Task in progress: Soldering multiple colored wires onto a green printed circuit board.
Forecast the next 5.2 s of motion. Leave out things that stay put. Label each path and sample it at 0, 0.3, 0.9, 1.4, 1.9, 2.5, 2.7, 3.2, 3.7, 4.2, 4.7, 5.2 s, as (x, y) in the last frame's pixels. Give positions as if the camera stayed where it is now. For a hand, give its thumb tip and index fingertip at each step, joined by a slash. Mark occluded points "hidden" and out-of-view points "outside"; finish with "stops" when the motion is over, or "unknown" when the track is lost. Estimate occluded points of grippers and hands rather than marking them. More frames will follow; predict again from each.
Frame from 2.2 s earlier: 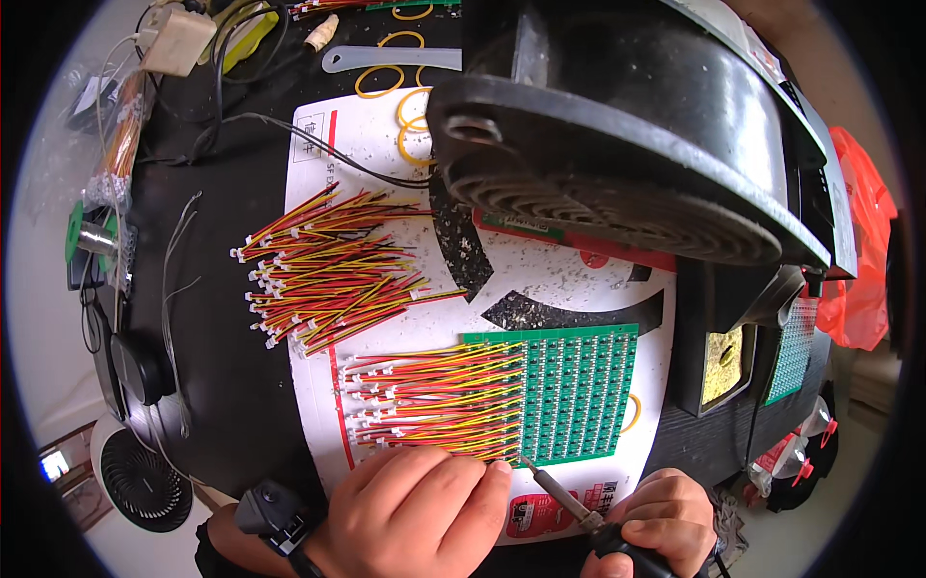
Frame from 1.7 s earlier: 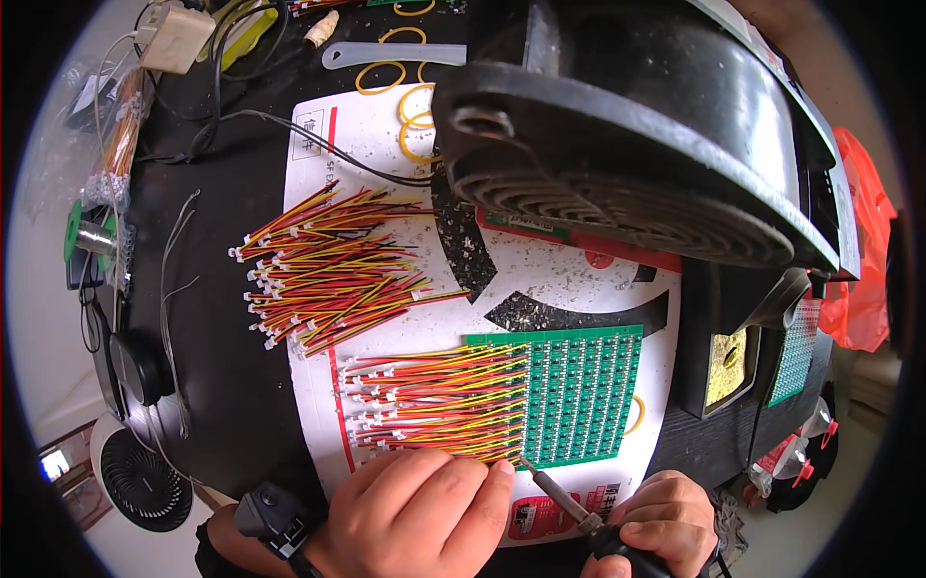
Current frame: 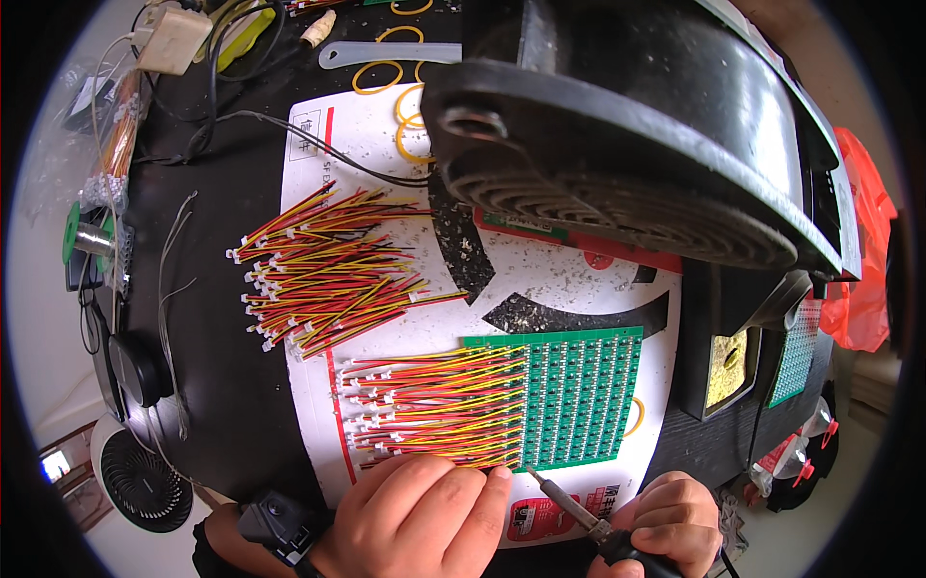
soldering iron: (609, 539) (606, 538) (601, 538) (603, 542) (615, 548) (633, 549) (625, 537) (630, 518) (712, 550) (805, 405) (787, 396) (768, 407)
green circuit board with wires: (556, 399) (556, 399) (556, 399) (556, 399) (556, 399) (556, 399) (556, 399) (540, 403) (533, 401) (517, 435) stops
right hand: (607, 565)/(644, 534) (606, 566)/(642, 533) (603, 563)/(637, 534) (597, 568)/(633, 539) outside/(655, 545) (640, 574)/(675, 540) (623, 567)/(657, 525) (617, 531)/(664, 509) (693, 575)/(741, 535) (746, 433)/(806, 397) (762, 448)/(798, 403) (742, 472)/(783, 419)

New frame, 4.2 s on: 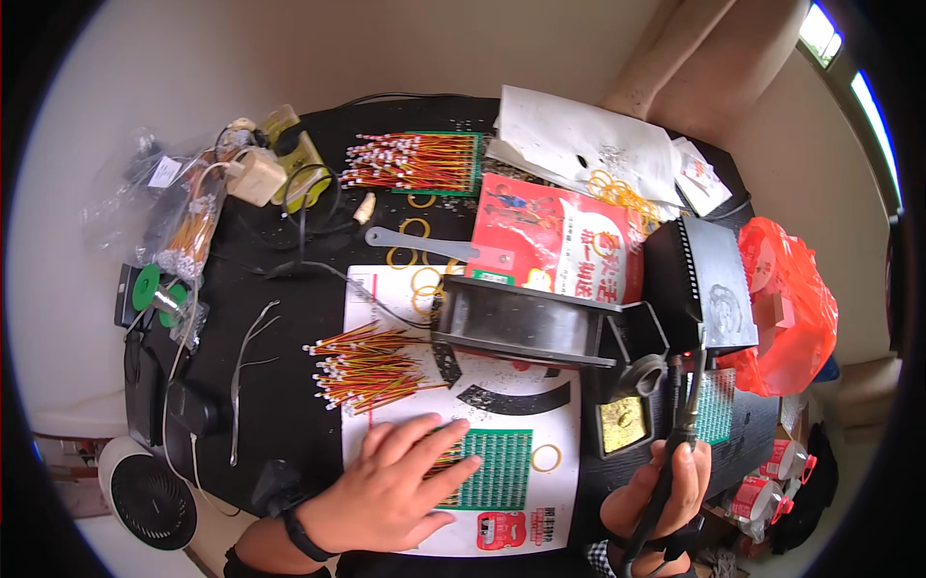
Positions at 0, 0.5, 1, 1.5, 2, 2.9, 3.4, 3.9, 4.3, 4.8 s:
soldering iron: (680, 438) (693, 440) (671, 449) (672, 463) (667, 456) (675, 460) (684, 456) stops
left hand: (447, 519)/(470, 467) (383, 453)/(379, 410) (335, 351)/(350, 327) (340, 346)/(350, 337) (340, 346)/(354, 336) (314, 411)/(326, 401) (374, 422)/(385, 403) (375, 415)/(381, 395) (396, 434)/(420, 427) (371, 430)/(387, 431)
right hand: (639, 462)/(672, 431) (677, 479)/(706, 444) (658, 496)/(688, 456) (652, 511)/(682, 467) (655, 511)/(682, 456) (665, 503)/(694, 458) (673, 504)/(705, 457) (674, 512)/(710, 466) (668, 510)/(702, 461) (668, 510)/(703, 465)

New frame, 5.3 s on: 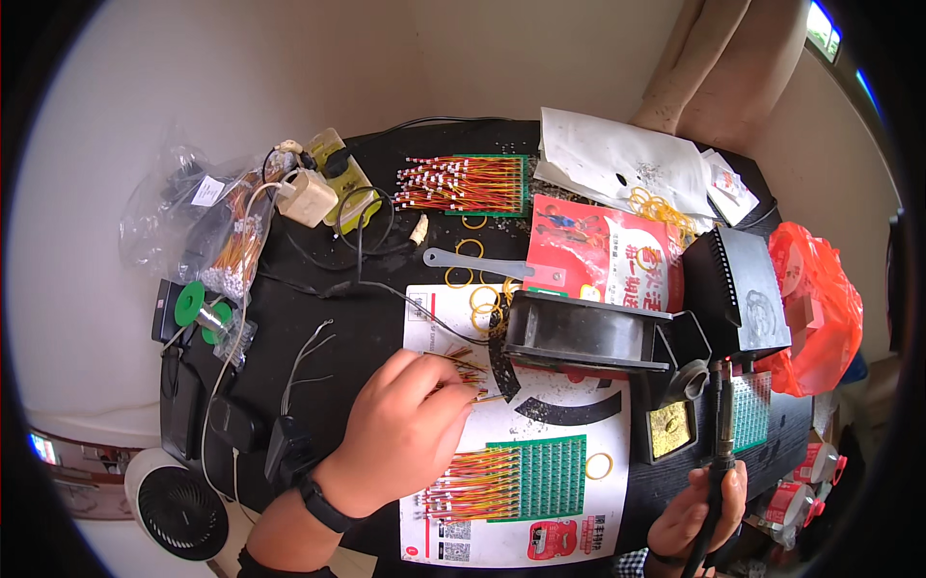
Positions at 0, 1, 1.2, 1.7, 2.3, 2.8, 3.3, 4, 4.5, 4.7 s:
left hand: (457, 413)/(468, 402) (419, 446)/(429, 451) (414, 450)/(432, 446) (463, 404)/(485, 395) (465, 399)/(483, 397) (430, 454)/(439, 457) (427, 442)/(425, 435) (490, 399)/(496, 388) (513, 415)/(516, 410) (491, 457)/(488, 451)

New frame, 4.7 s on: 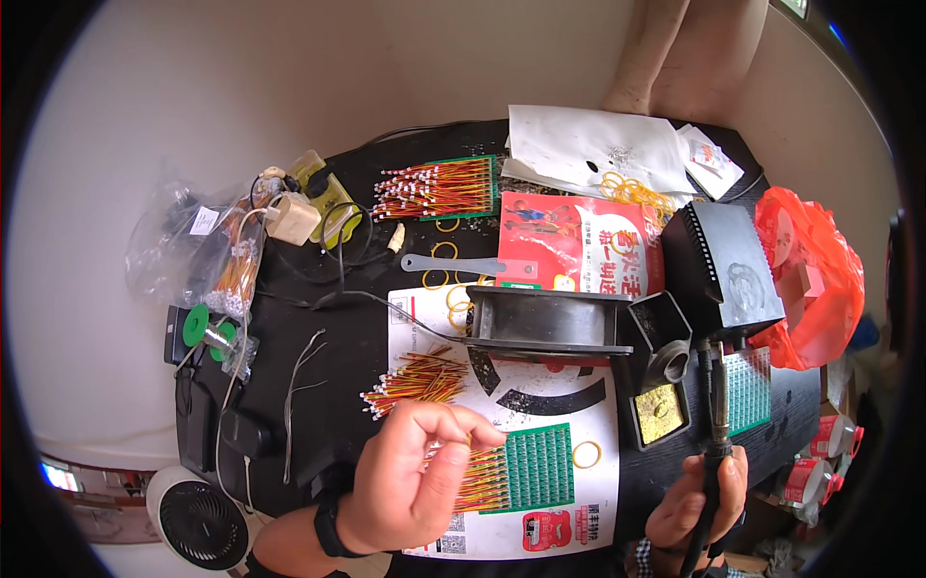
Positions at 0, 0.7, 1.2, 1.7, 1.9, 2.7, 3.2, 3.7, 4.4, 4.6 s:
soldering iron: (716, 452) (723, 502) (725, 556) (694, 515) (664, 505) (626, 504) (591, 525) (631, 508) (573, 505) (569, 504)
green circuit board with wires: (524, 468) (524, 468) (524, 468) (524, 468) (524, 468) (524, 468) (524, 468) (520, 489) (513, 476) (513, 476)
red-yellow-black wire with white plug: (434, 448) (442, 458) (447, 463) (476, 457) (470, 465) (517, 501) (484, 455) (505, 478) (498, 467) (496, 466)
left hand: (463, 445)/(459, 439) (488, 466)/(498, 431) (463, 472)/(468, 447) (477, 476)/(494, 461) (478, 478)/(499, 468) (521, 524)/(530, 506) (488, 481)/(487, 471) (491, 491)/(501, 478) (484, 484)/(499, 466) (487, 484)/(503, 466)

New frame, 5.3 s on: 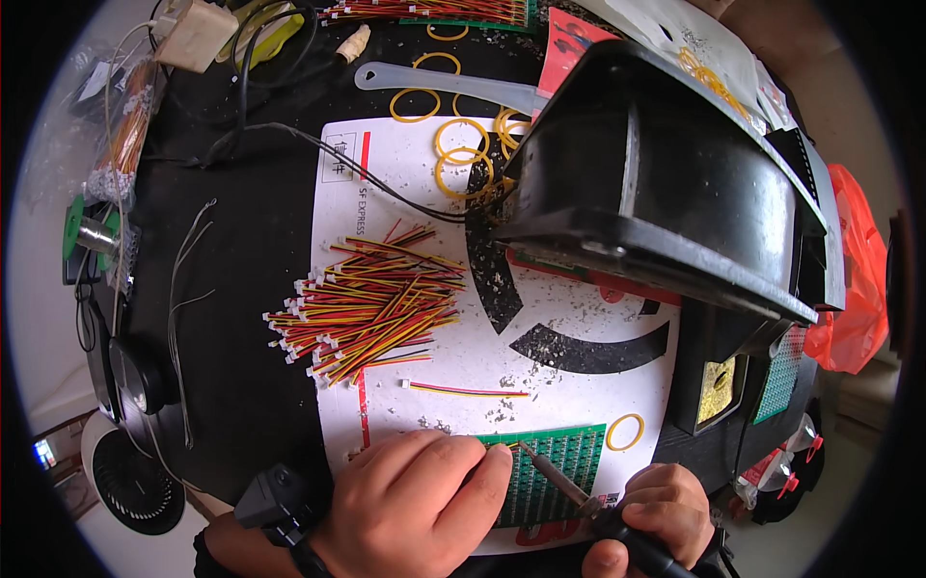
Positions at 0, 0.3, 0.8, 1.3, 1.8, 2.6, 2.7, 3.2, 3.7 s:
soldering iron: (606, 519) (605, 520) (627, 529) (619, 517) (609, 516) (627, 524) (628, 523) (616, 521) (615, 520)
left hand: (466, 471)/(493, 451) (468, 471)/(497, 454) (480, 470)/(506, 450) (485, 479)/(507, 460) (485, 478)/(495, 462) (491, 482)/(511, 465) (491, 479)/(513, 465) (489, 477)/(509, 460) (480, 476)/(502, 460)
right hand: (590, 546)/(633, 512) (593, 548)/(635, 514) (608, 570)/(653, 523) (610, 548)/(649, 510) (580, 537)/(631, 507) (620, 552)/(660, 511) (625, 550)/(663, 511) (602, 547)/(643, 515) (612, 544)/(647, 514)

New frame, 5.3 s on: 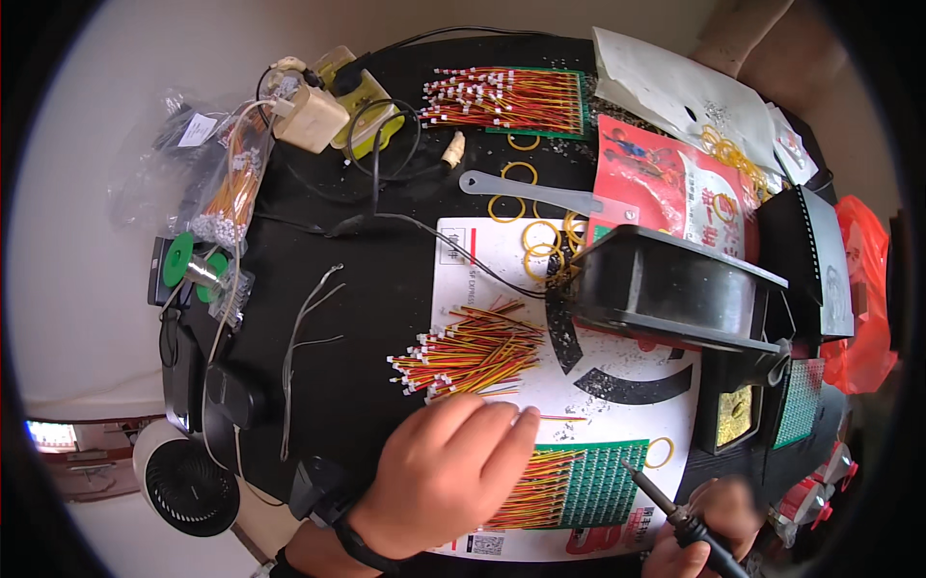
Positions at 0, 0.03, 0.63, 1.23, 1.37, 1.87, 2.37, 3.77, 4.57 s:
soldering iron: (686, 527) (687, 528) (683, 523) (672, 520) (675, 520) (664, 517) (648, 511) (654, 515) (642, 514)
red-yellow-black wire with white plug: (547, 418) (547, 416) (523, 499) (510, 515) (548, 509) (555, 471) (552, 465) stops
left hand: (506, 455)/(532, 429) (500, 440)/(523, 414) (507, 475)/(530, 468) (542, 504)/(550, 497) (551, 493)/(561, 487) (558, 486)/(574, 475) (547, 483)/(569, 463) (550, 488)/(571, 473) (552, 484)/(565, 470)
right hand: (700, 554)/(716, 507) (700, 555)/(718, 508) (696, 550)/(713, 510) (678, 544)/(704, 503) (682, 544)/(708, 505) (664, 540)/(692, 508) (644, 531)/(671, 505) (649, 537)/(678, 508) (614, 534)/(656, 509)

